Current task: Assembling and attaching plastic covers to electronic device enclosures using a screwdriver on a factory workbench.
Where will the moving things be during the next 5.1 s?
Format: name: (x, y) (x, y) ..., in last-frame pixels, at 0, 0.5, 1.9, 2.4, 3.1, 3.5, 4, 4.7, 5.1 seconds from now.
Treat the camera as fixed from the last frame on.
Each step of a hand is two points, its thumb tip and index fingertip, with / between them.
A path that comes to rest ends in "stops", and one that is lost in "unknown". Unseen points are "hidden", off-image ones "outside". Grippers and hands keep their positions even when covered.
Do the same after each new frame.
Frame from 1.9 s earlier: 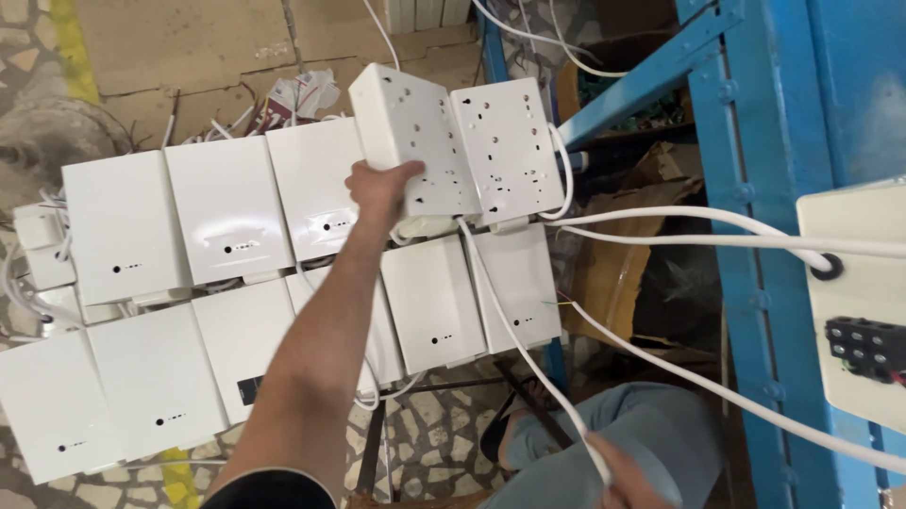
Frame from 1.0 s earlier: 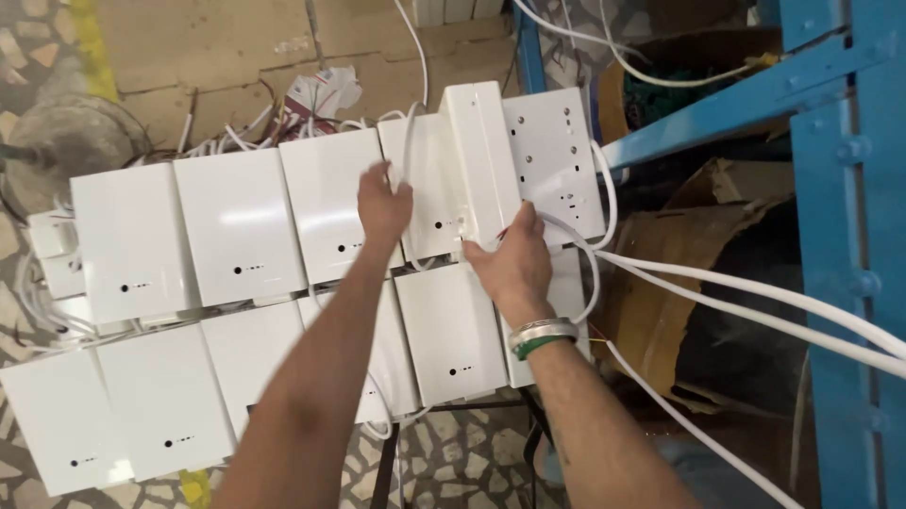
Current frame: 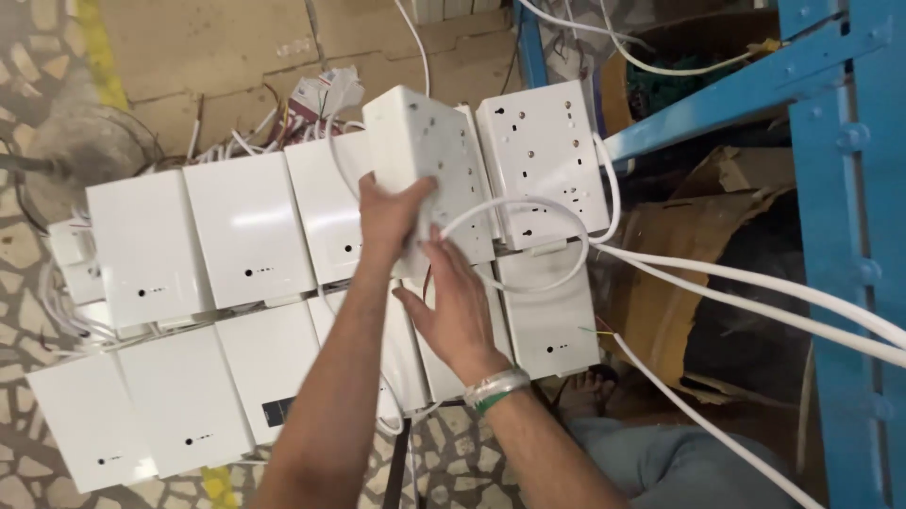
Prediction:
white metal enclosure with cable: (425, 177) (414, 178) (506, 228) stops
left hand: (428, 182)/(388, 174) (382, 185)/(380, 172) (582, 470)/(588, 456) (552, 406)/(535, 404) (439, 144)/(450, 133) (496, 339)/(485, 334) (485, 351)/(472, 341) (492, 247)/(484, 224) (497, 244)/(482, 239)
right hand: (402, 297)/(429, 241) (540, 438)/(537, 415) outside outside outside outside outside/(624, 498) outside/(581, 489) outside/(594, 491)

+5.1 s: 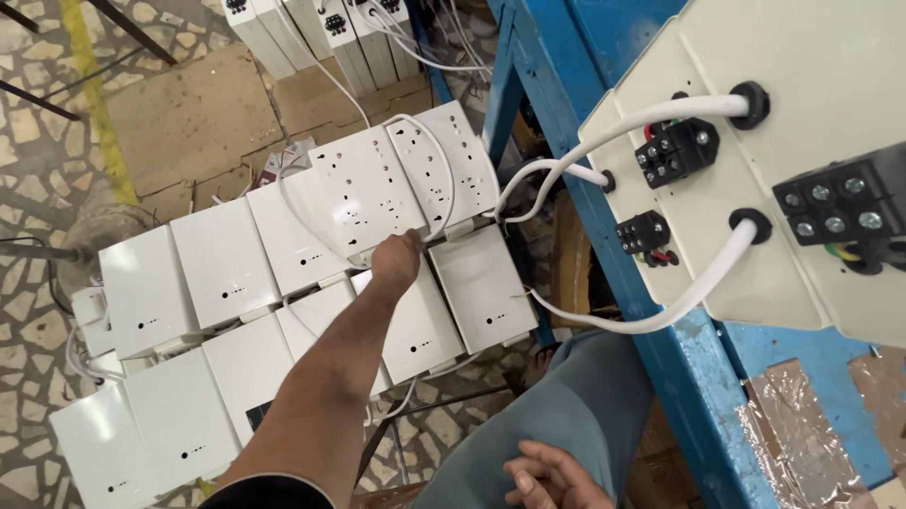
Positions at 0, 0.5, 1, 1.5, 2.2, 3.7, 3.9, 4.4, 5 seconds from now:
left hand: (422, 244)/(412, 244) (422, 248)/(414, 243) (404, 271)/(391, 272) (354, 246)/(359, 265) (455, 349)/(453, 358) (447, 382)/(440, 380) (461, 373)/(448, 371) (458, 362)/(443, 359) (466, 346)/(458, 343)
right hand: (523, 464)/(528, 443) (521, 457)/(525, 436) (526, 455)/(530, 431) (531, 465)/(538, 449) (534, 439)/(537, 426) (581, 423)/(562, 412) (583, 423)/(566, 412) (589, 435)/(568, 413) (620, 466)/(600, 435)

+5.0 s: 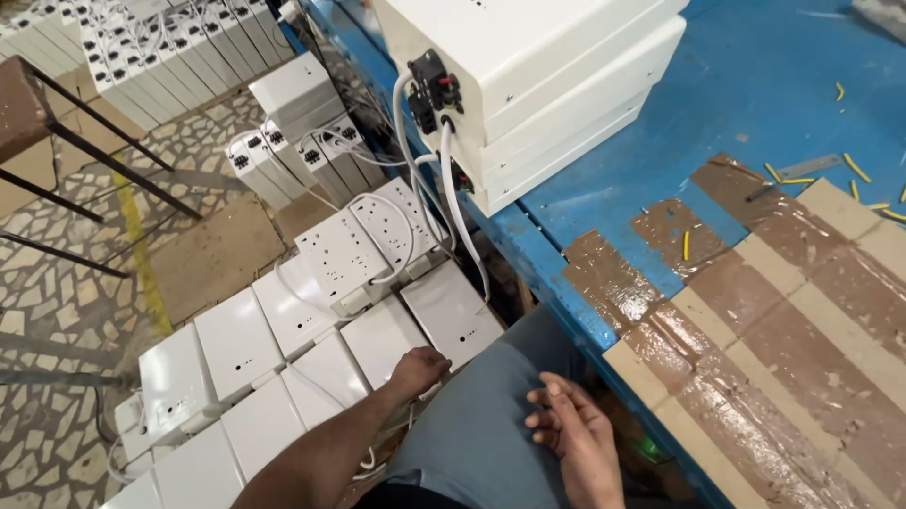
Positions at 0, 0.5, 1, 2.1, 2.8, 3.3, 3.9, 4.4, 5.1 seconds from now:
white metal enclosure with cable: (524, 49) (524, 49) (524, 49) (551, 1) (797, 285) outside outside outside outside
left hand: (447, 364)/(442, 367) (470, 333)/(470, 331) (561, 272)/(549, 237) (456, 51)/(432, 57) (615, 306)/(640, 223) (742, 455)/(749, 399) (605, 416)/(604, 367) (632, 468)/(618, 449) (859, 374)/(867, 374)
right hand: (557, 390)/(544, 378) (545, 391)/(538, 381) (551, 395)/(545, 383) (614, 60)/(600, 60) (889, 488)/(857, 385) outside (870, 438)/outside (815, 445)/outside (819, 496)/outside

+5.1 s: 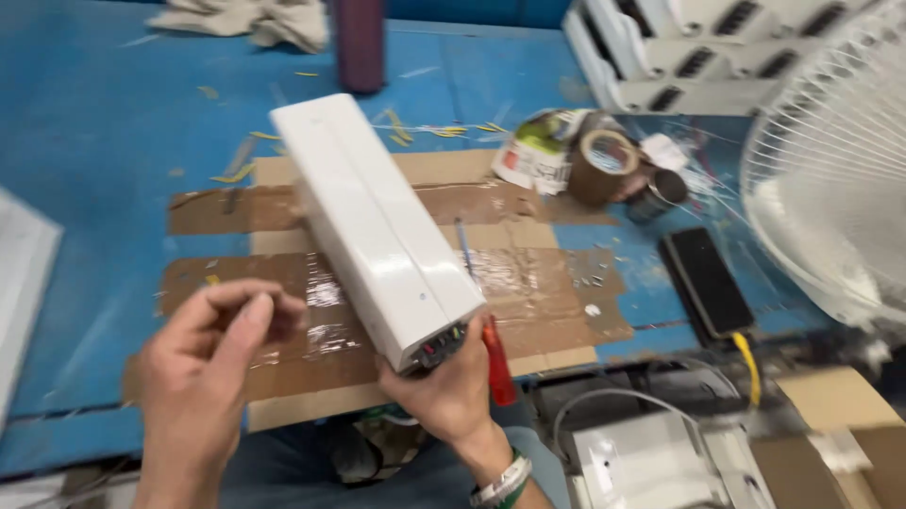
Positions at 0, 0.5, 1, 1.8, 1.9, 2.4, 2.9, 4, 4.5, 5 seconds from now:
white metal enclosure with cable: (375, 233) (389, 221) (390, 242) (389, 234) (389, 238) (411, 255) (482, 288) stops
small cream plastic cover: hidden hidden hidden hidden hidden hidden hidden outside (888, 505) (847, 489)
small cream plastic cover: hidden hidden hidden hidden hidden hidden hidden hidden outside (901, 491)
right hand: (378, 356)/(446, 296) (404, 360)/(471, 289) (404, 362)/(468, 294) (392, 378)/(453, 306) (388, 378)/(450, 309) (392, 391)/(454, 323) (586, 397)/(668, 354) outside outside outside

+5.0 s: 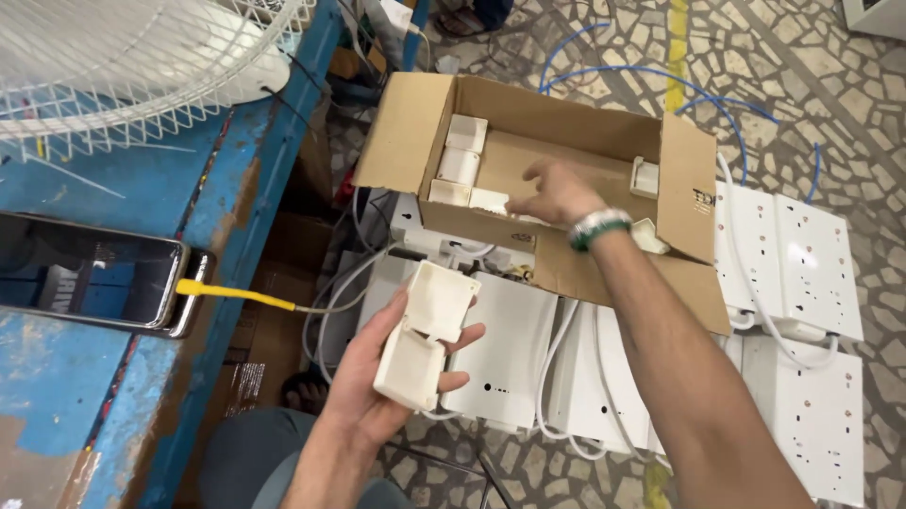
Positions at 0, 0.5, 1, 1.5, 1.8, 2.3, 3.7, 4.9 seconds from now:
small cream plastic cover: (411, 368) (400, 359) (396, 355) (381, 365) (372, 382) (333, 409) outside outside
small cream plastic cover: (442, 301) (432, 286) (428, 288) (412, 297) (400, 314) (340, 323) outside outside
small cream plastic cover: (490, 202) (490, 202) (480, 208) (517, 204) (528, 173) (520, 159) outside outside
small cream plastic cover: hidden hidden hidden hidden (525, 206) (547, 240) outside outside
small cream plastic cover: hidden hidden hidden hidden (558, 229) hidden outside outside
left hand: (402, 291)/(444, 272) (376, 285)/(426, 263) (372, 287)/(425, 272) (356, 299)/(410, 283) (342, 318)/(396, 299) (221, 409)/(282, 360) outside outside
right hand: (514, 201)/(532, 170) (503, 225)/(517, 204) (493, 228)/(491, 198) (521, 228)/(527, 184) (533, 198)/(546, 153) (487, 195)/(494, 156) outside outside

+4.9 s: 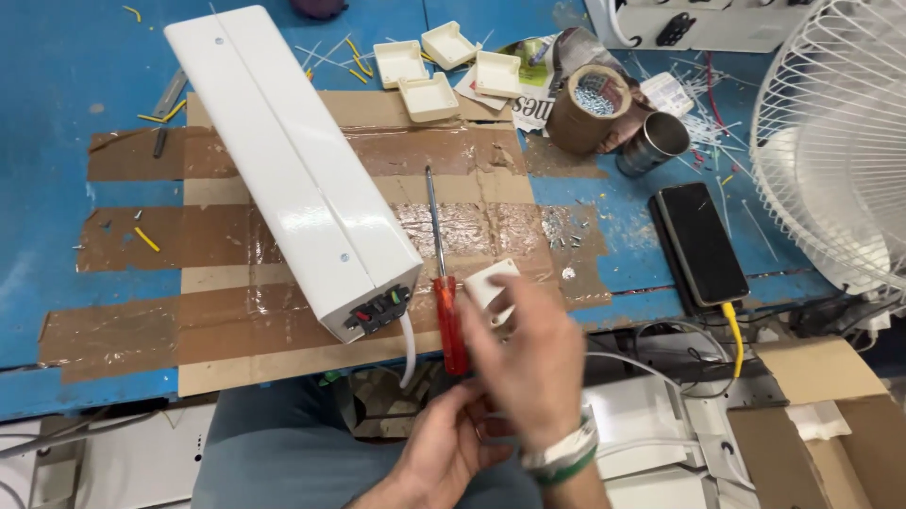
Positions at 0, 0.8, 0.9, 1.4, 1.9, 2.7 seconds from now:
red-handled screwdriver: (444, 290) (647, 334) (721, 342) (627, 368) (589, 368) (558, 406)
left hand: (467, 382)/(500, 385) (574, 342)/(573, 325) (577, 276)/(570, 267) (560, 234)/(546, 226) (577, 243)/(568, 240) (502, 248)/(512, 262)
right hand: (458, 309)/(491, 278) (642, 343)/(637, 305) (693, 357)/(665, 330) (606, 383)/(601, 379) (569, 397)/(569, 385) (552, 452)/(567, 420)

